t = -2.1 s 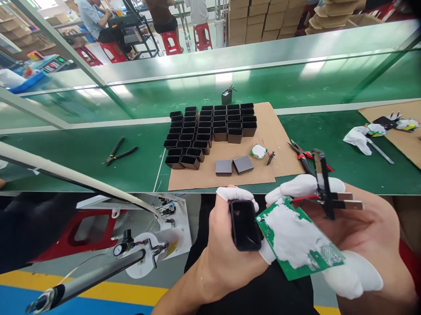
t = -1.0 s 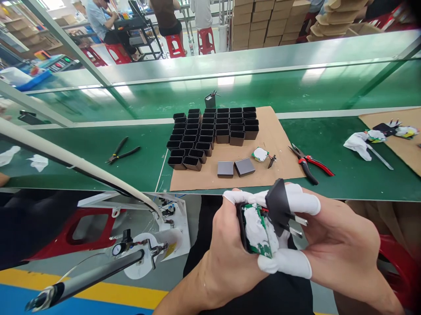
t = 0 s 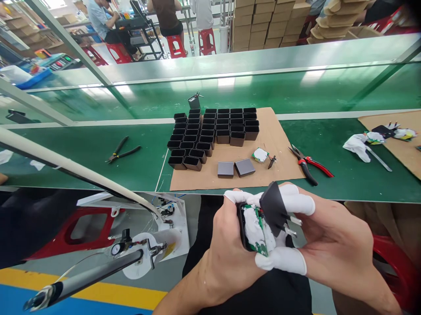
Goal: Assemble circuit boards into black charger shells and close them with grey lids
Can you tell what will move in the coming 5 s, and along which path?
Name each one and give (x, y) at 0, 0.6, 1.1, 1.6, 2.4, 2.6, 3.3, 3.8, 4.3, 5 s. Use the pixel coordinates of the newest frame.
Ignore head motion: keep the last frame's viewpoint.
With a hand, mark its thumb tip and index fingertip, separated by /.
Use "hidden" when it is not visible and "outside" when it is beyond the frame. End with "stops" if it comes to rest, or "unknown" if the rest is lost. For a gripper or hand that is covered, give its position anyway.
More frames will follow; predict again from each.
black charger shell: (245, 227) (245, 226) (245, 225) (247, 222) (258, 199) (257, 194) (252, 191) (254, 195) (254, 196) (254, 193)
left hand: (285, 242)/(258, 212) (275, 242)/(254, 218) (272, 234)/(256, 217) (279, 233)/(259, 204) (256, 195)/(249, 186) (263, 202)/(248, 186) (254, 197)/(239, 184) (263, 204)/(245, 192) (258, 203)/(240, 193) (260, 197)/(240, 188)
right hand: (254, 254)/(264, 222) (255, 255)/(261, 215) (255, 252)/(258, 208) (247, 244)/(252, 215) (262, 217)/(267, 189) (266, 201)/(262, 183) (262, 195)/(260, 173) (261, 178)/(253, 173) (260, 177)/(254, 179) (258, 176)/(254, 179)

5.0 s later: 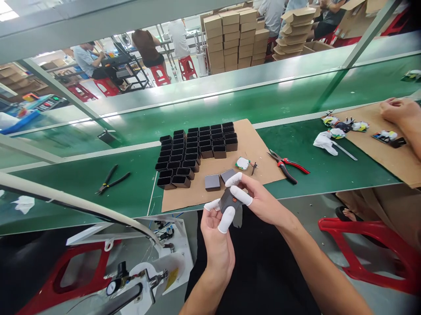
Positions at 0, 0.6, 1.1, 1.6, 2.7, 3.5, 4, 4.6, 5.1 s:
black charger shell: (230, 203) (234, 203) (232, 203) (195, 193) (197, 195) (208, 167) (194, 106) (179, 121) (179, 121)
green circuit board with white paste and plug lid: hidden hidden hidden (191, 183) hidden (192, 162) (194, 97) (178, 115) (178, 115)
left hand: (233, 206)/(220, 201) (229, 208)/(225, 205) (218, 203)/(222, 202) (189, 199)/(189, 193) (174, 208)/(176, 198) (196, 166)/(181, 165) (196, 77)/(193, 80) (175, 103)/(168, 101) (207, 196)/(206, 181)
right hand: (229, 188)/(229, 191) (229, 182)/(230, 189) (230, 187)/(226, 188) (236, 194)/(236, 189) (235, 196)/(236, 194) (231, 194)/(233, 192) (229, 185)/(237, 185) (232, 185)/(240, 185) (229, 186)/(232, 172)

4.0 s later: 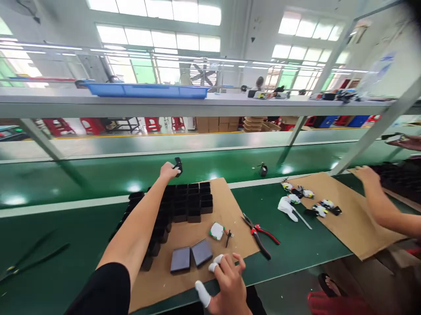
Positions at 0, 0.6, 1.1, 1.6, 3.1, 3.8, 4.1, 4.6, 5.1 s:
black charger shell: (178, 170) (65, 229) stops
green circuit board with white paste and plug lid: (178, 164) (65, 223) stops
black charger shell: (180, 260) (180, 260) (180, 260) (178, 269) (213, 306) (181, 263) stops
green circuit board with white paste and plug lid: (217, 231) (217, 231) (217, 231) (217, 231) (254, 260) (229, 248) (222, 260) (237, 241) (268, 300)
black charger shell: (141, 264) (141, 264) (141, 264) (141, 264) (141, 264) (141, 264) (134, 276) outside outside
left hand: (182, 155)/(179, 155) (156, 185)/(150, 182) (171, 299)/(173, 273) (185, 274)/(173, 257) outside/(209, 278) (143, 286)/(129, 279) (132, 293)/(132, 290) outside outside
right hand: (201, 277)/(210, 276) (203, 278)/(213, 277) (200, 277)/(206, 254) (216, 250)/(220, 237) (246, 272)/(250, 247) (215, 264)/(224, 249) (210, 274)/(218, 262) (222, 244)/(227, 247) outside/(260, 279)

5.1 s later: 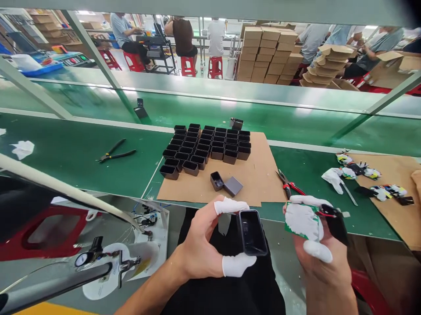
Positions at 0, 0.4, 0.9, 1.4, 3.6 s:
green circuit board with white paste and plug lid: (304, 221) (313, 240) (287, 237) (274, 248) hidden
black charger shell: (253, 233) (254, 239) (226, 235) (237, 241) (233, 245)
left hand: (249, 251)/(246, 210) (256, 267)/(251, 216) (240, 224)/(226, 226) (248, 232)/(227, 229) (278, 260)/(227, 229)
right hand: (303, 237)/(310, 203) (323, 273)/(321, 219) (296, 271)/(298, 218) (281, 305)/(281, 225) unknown

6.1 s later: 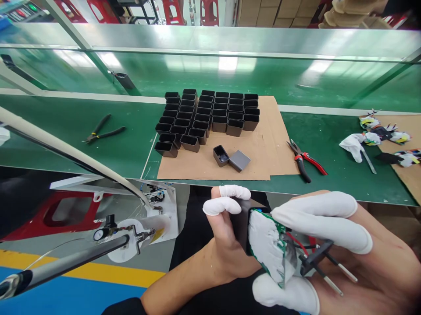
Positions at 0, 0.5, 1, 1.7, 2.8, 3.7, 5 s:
green circuit board with white paste and plug lid: (268, 245) (267, 242) (265, 240) (252, 219) (256, 218) (263, 216) (278, 221)
black charger shell: (244, 226) (245, 226) (245, 227) (247, 220) (251, 218) (257, 216) hidden
left hand: (240, 207)/(235, 215) (248, 211)/(236, 216) (250, 214)/(239, 217) (284, 233)/(241, 208) (269, 217)/(262, 193) (273, 216)/(272, 194) unknown
right hand: (265, 275)/(283, 221) (266, 266)/(274, 220) (256, 260)/(267, 222) (266, 259)/(271, 189) (261, 214)/(261, 197) (265, 227)/(288, 193) (281, 241)/(328, 182)

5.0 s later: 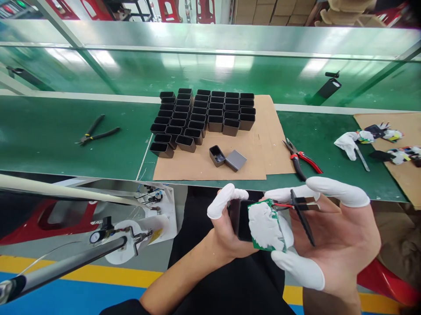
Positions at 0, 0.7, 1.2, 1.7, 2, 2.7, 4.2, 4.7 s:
green circuit board with white paste and plug lid: (267, 225) (276, 222) (257, 218) (256, 216) (255, 216) (255, 216) (254, 216) (248, 215)
right hand: (270, 245)/(315, 186) (282, 239)/(317, 177) (253, 233)/(300, 180) (255, 236)/(304, 186) (253, 231)/(296, 185) (253, 231)/(289, 189) (250, 233)/(275, 190) (240, 244)/(254, 177)

